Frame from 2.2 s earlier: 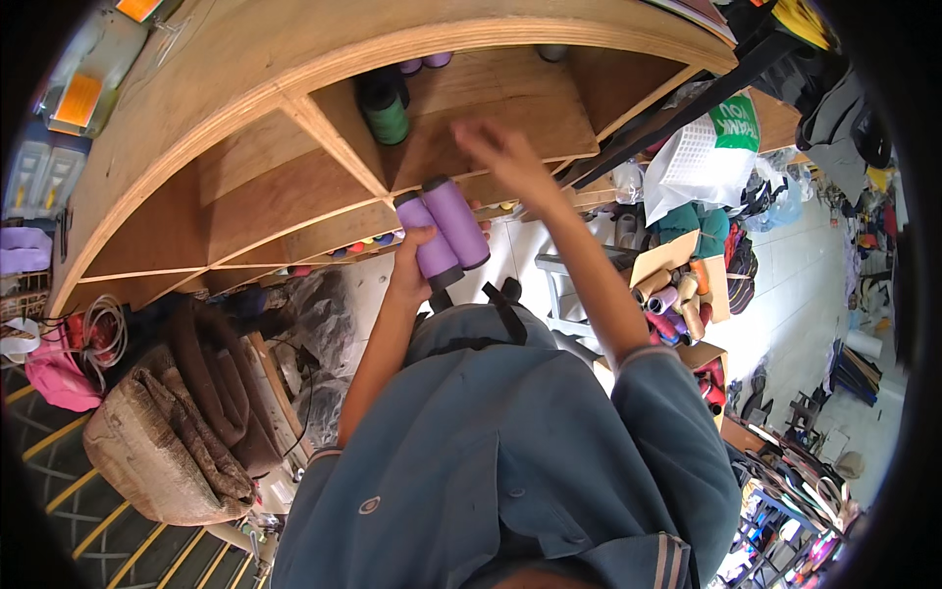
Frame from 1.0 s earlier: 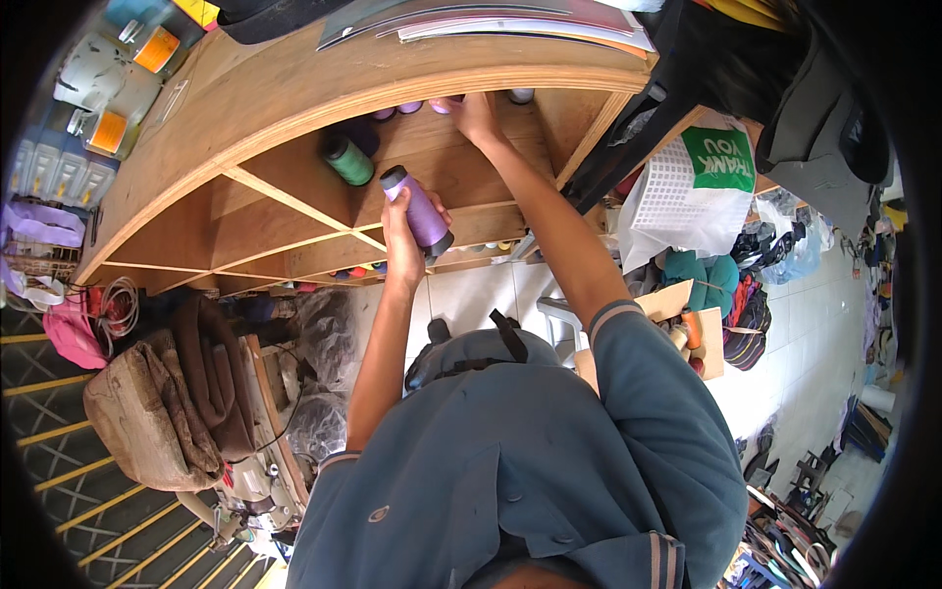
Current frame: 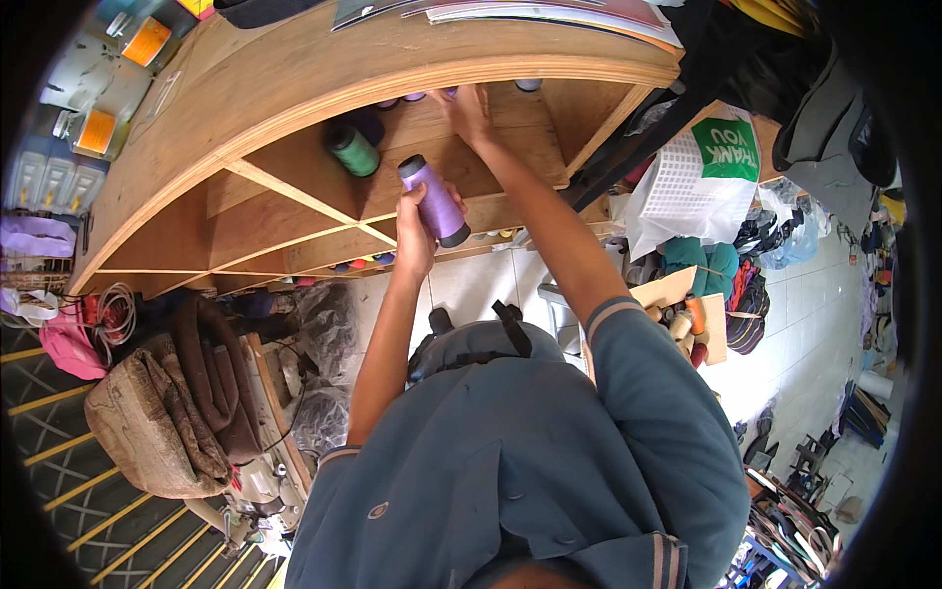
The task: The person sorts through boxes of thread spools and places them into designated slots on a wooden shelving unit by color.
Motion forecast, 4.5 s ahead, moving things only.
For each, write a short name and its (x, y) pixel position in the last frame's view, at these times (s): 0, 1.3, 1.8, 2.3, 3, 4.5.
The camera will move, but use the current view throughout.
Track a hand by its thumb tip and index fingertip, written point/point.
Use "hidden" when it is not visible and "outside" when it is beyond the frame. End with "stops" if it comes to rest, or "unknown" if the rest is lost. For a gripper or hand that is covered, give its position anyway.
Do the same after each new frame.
light purple thread spool: (447, 93) (437, 76) stops
light purple thread spool: (434, 202) (466, 75) (467, 67) stops
left hand: (418, 180)/(440, 182) (469, 161)/(452, 133) (461, 158)/(453, 136) (504, 209)/(513, 184) (651, 501)/(674, 470) (671, 479)/(681, 475)
right hand: (426, 88)/(450, 64) (452, 82)/(482, 51) (469, 145)/(477, 119) (511, 223)/(521, 191) (668, 462)/(665, 431) (659, 483)/(671, 480)

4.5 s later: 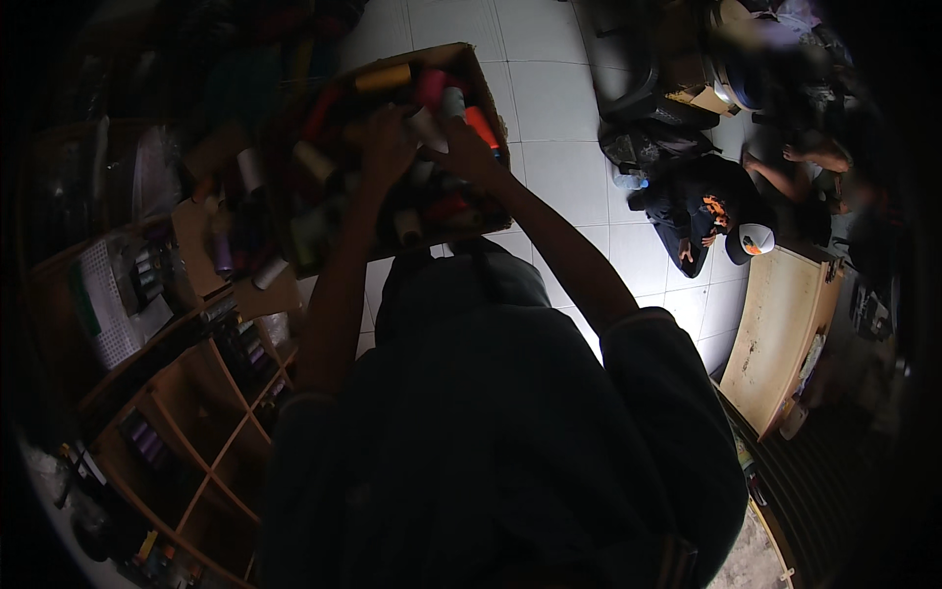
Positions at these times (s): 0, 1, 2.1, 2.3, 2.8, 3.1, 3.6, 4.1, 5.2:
dark purple thread spool: hidden hidden hidden hidden (238, 231) (238, 231) (238, 231) (247, 237) (239, 293)
mustard thread spool: hidden (377, 184) (388, 224) stops
pale gray-green thread spool: (319, 231) (319, 231) (332, 217) stops
maroon thread spool: hidden hidden hidden (333, 187) (335, 188) (312, 190) stops
left hand: (418, 134)/(414, 113) (378, 204)/(362, 191) (313, 220)/(316, 205) (316, 226)/(322, 217) (257, 248)/(242, 237) (246, 253)/(236, 244) (254, 241)/(245, 234) (262, 233)/(245, 222) (238, 276)/(233, 273)
right hand: (429, 152)/(436, 121) (417, 148)/(424, 126) (372, 180)/(347, 162) (341, 202)/(326, 176) (324, 182)/(323, 152) (283, 223)/(268, 217) (271, 224)/(262, 203) (275, 241)/(261, 227) (351, 230)/(346, 195)

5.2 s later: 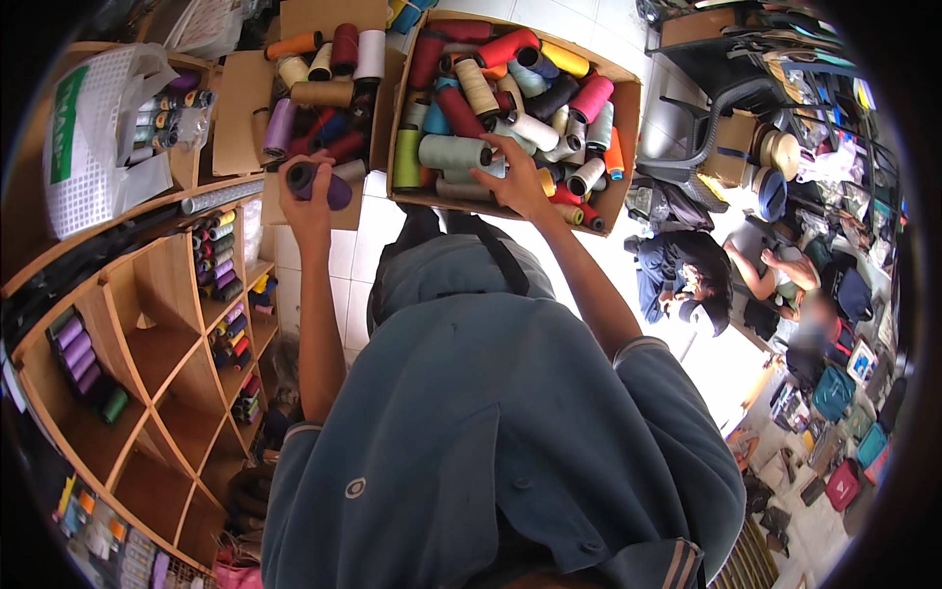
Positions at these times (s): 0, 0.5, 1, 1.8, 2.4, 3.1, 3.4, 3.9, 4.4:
dark purple thread spool: (321, 186) (304, 220) (200, 276) (242, 230) (294, 206) (317, 278) (300, 291) (260, 350) (251, 397)
blue thread spool: hidden hidden (331, 129) (331, 129) (331, 129) (331, 129) (333, 117) (264, 215) (153, 359)
left hand: (321, 163)/(310, 157) (258, 202)/(285, 192) (163, 265)/(184, 253) (225, 185)/(250, 180) (294, 159)/(306, 170) (307, 244)/(314, 241) (285, 261)/(292, 253) (240, 327)/(249, 318) (231, 387)/(237, 374)
right hand: (472, 174)/(482, 137) (382, 168)/(359, 157) (301, 248)/(311, 247) (329, 96)/(335, 117) (331, 173)/(333, 165) (359, 129)/(340, 112) (338, 113)/(340, 88) (243, 186)/(252, 193) (133, 347)/(144, 340)

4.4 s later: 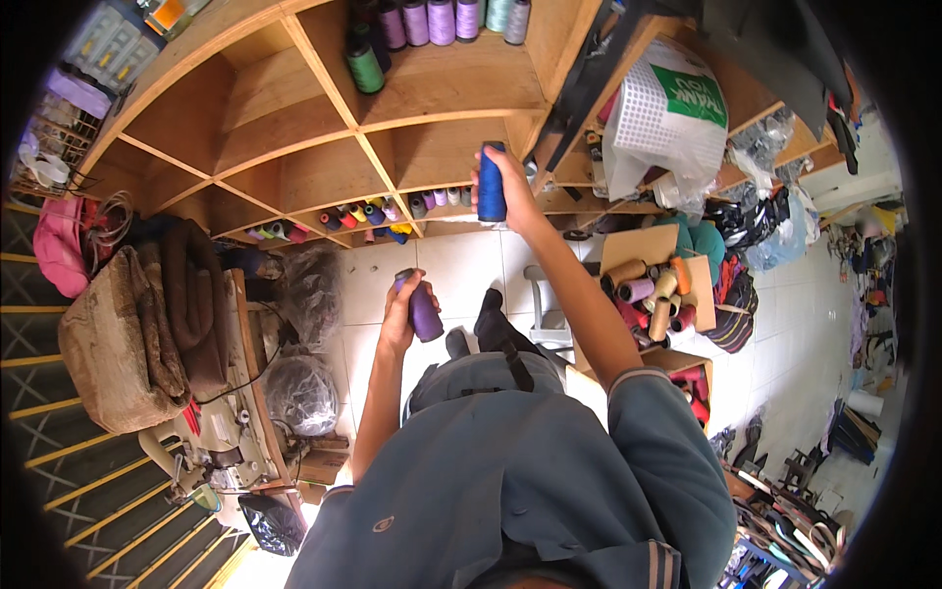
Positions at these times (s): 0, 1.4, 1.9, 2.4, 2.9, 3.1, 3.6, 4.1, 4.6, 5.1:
dark purple thread spool: (421, 306) (388, 171) (384, 162) (398, 104) (415, 95) (415, 97) (412, 94) (415, 109) (479, 49) (494, 26)
blue thread spool: (492, 184) (386, 36) (386, 36) (386, 36) (386, 36) (386, 36) (386, 36) hidden hidden hidden
large navy thread spool: hidden hidden hidden hidden (426, 46) (425, 44) (427, 48) (398, 48) stops
left hand: (418, 273)/(424, 274) (398, 156)/(401, 160) (399, 147)/(403, 150) (423, 89)/(419, 88) (444, 79)/(433, 83) (445, 82)/(433, 80) (435, 75)/(416, 75) (430, 86)/(419, 92) (477, 51)/(453, 40) (487, 102)/(481, 88)
right hand: (491, 145)/(481, 155) (373, 47)/(372, 24) (403, 13)/(406, 1) (450, 1)/outside (427, 32)/(431, 15) (424, 37)/(430, 18) (425, 42)/(432, 25) (389, 43)/(399, 17) (469, 84)/(487, 74) (479, 38)/(504, 39)

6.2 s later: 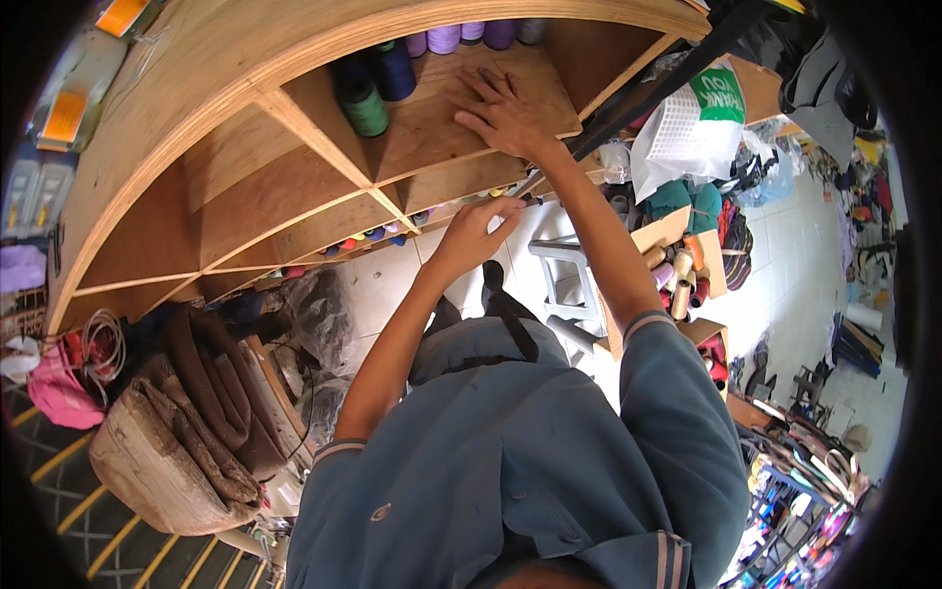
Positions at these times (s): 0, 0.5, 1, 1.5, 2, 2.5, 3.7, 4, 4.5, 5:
dark navy thread spool: hidden hidden hidden hidden hidden hidden (685, 454) (670, 465) (671, 449) (684, 424)
maroon thread spool: hidden hidden (691, 380) (691, 380) (679, 378) (666, 376) (674, 383) (674, 383) (674, 383) hidden
left hand: (518, 221)/(522, 206) (549, 200)/(564, 197) (669, 308)/(674, 321) (688, 403)/(690, 382) (683, 374)/(694, 361) (662, 378)/(670, 363) (657, 426)/(663, 418) (639, 425)/(650, 415) (668, 427)/(676, 411) (701, 408)/(691, 412)
right hand: (465, 111)/(465, 79) (550, 180)/(566, 156) (635, 351)/(662, 330) (688, 412)/(678, 388) (678, 410)/(672, 399) (699, 378)/(716, 375) (690, 461)/(690, 457) (690, 469)/(686, 459) (691, 445)/(684, 435) (691, 411)/(688, 403)

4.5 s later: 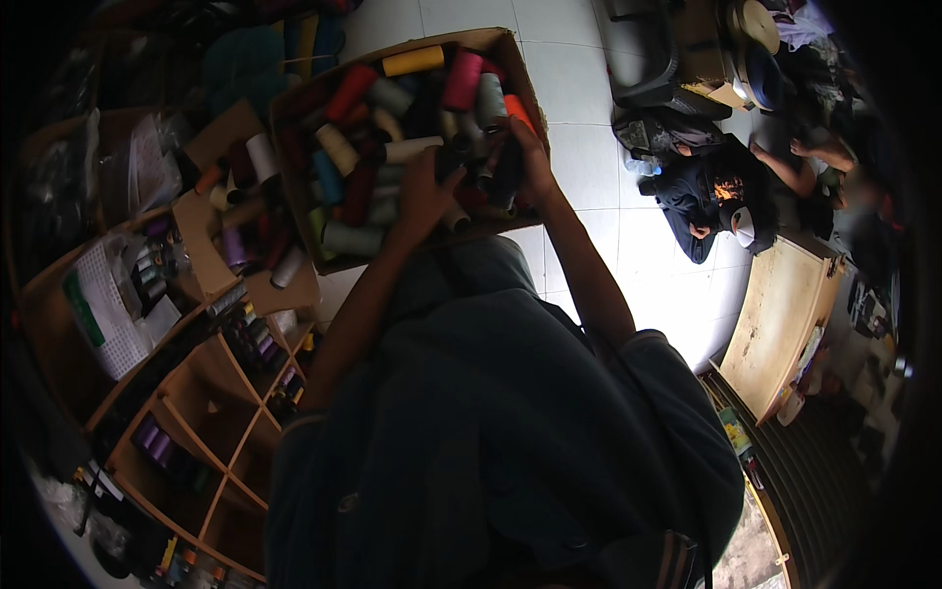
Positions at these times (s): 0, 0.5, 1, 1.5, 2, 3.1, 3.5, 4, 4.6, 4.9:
dark navy thread spool: (505, 169) (419, 183) (404, 190) (383, 187) (362, 159) (364, 168) (367, 188) (365, 192) (366, 206) (377, 218)
dark navy thread spool: (447, 162) (393, 191) (383, 199) (362, 197) (365, 180) (360, 184) (345, 200) (344, 205) (348, 216) (359, 227)
bright orange thread spool: (518, 113) (518, 113) (518, 113) (501, 109) (408, 137) (397, 141) stops
left hand: (461, 171)/(437, 148) (384, 158)/(408, 157) (366, 165)/(403, 160) (335, 172)/(374, 159) (331, 151)/(360, 136) (324, 154)/(354, 137) (314, 179)/(346, 156) (313, 182)/(346, 160) (321, 190)/(352, 171) (329, 200)/(361, 179)
right hand: (515, 119)/(496, 125) (424, 137)/(425, 125) (534, 139)/(534, 124) (505, 97)/(508, 83) (390, 120)/(383, 108) (537, 116)/(531, 98) (520, 139)/(520, 114) (518, 156)/(522, 137) (509, 145)/(512, 122) (483, 111)/(458, 90)

